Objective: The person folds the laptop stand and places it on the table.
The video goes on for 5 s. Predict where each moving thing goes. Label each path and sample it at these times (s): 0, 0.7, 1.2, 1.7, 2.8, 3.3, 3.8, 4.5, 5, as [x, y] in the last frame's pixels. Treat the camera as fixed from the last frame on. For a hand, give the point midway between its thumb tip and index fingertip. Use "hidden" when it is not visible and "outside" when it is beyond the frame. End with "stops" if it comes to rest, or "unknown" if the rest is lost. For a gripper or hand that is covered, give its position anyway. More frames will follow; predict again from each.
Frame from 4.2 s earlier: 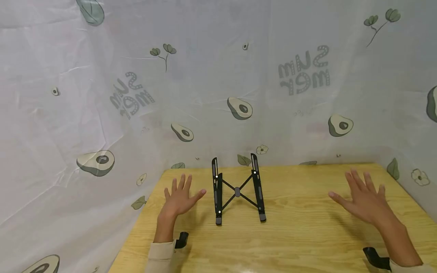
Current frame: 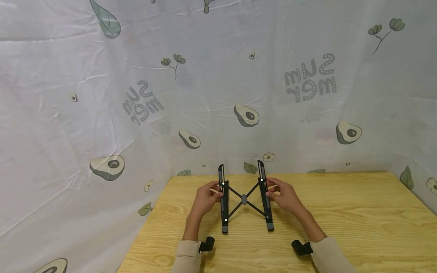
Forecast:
left hand: [218, 187] [217, 186] [218, 186] [218, 186] [222, 186] [224, 186] [226, 186] stops

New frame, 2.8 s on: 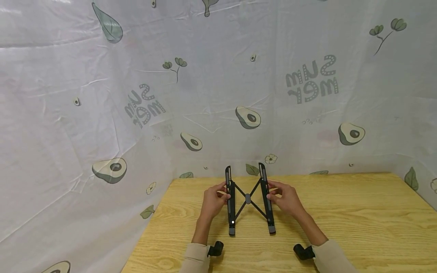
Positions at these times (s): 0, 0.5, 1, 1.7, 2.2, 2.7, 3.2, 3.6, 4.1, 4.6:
left hand: [224, 188] [226, 188] [228, 188] [230, 188] [230, 187] stops

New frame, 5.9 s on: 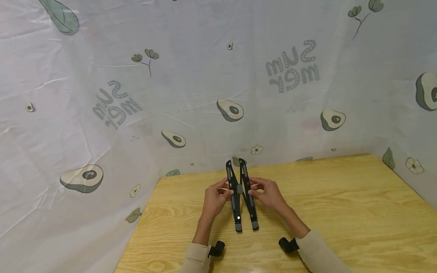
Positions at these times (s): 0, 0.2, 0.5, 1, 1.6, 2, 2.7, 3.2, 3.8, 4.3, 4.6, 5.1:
left hand: [226, 183] [228, 184] [229, 184] [231, 184] [232, 183] [228, 176] [227, 169] [231, 168] stops
right hand: [244, 185] [243, 185] [242, 185] [241, 187] [241, 187] [243, 194] [244, 202] [245, 201] [243, 208] [241, 210] [240, 212] [236, 212]

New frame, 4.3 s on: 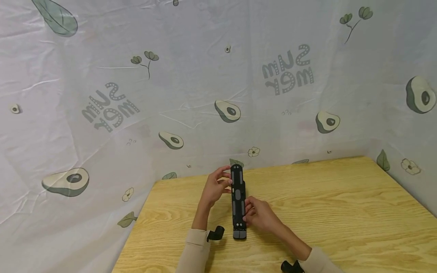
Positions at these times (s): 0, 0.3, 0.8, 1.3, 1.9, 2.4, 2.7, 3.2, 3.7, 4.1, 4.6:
black folding laptop stand: [238, 195] [237, 196] [236, 196] [232, 198] [229, 199] stops
left hand: [227, 173] [228, 174] [228, 174] [227, 175] [227, 178] [225, 180] [220, 188] [217, 203] [220, 212] [222, 217] [225, 221]
right hand: [239, 213] [237, 214] [234, 215] [228, 217] [223, 220] [226, 218] [231, 209] [241, 182] [241, 182] [235, 179] [235, 179]

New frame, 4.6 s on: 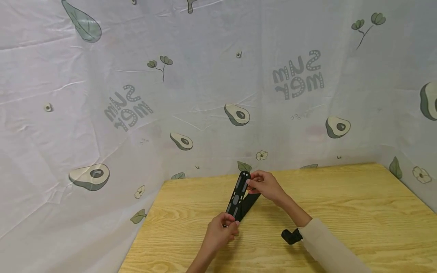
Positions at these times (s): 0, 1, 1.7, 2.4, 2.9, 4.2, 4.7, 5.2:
left hand: [232, 222] [229, 217] [221, 210] [220, 206] [219, 205] [221, 204] [222, 202] [225, 196]
right hand: [243, 181] [244, 181] [243, 185] [245, 189] [258, 195] [261, 200] [262, 206] [262, 213]

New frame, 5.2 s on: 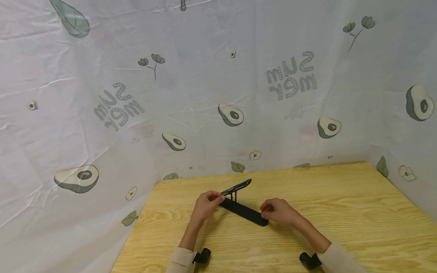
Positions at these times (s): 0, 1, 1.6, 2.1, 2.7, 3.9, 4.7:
left hand: [219, 197] [214, 199] [217, 198] [222, 194] [224, 193] [226, 194] [229, 192]
right hand: [256, 213] [255, 213] [255, 216] [257, 222] [256, 224] [255, 226] [244, 234]

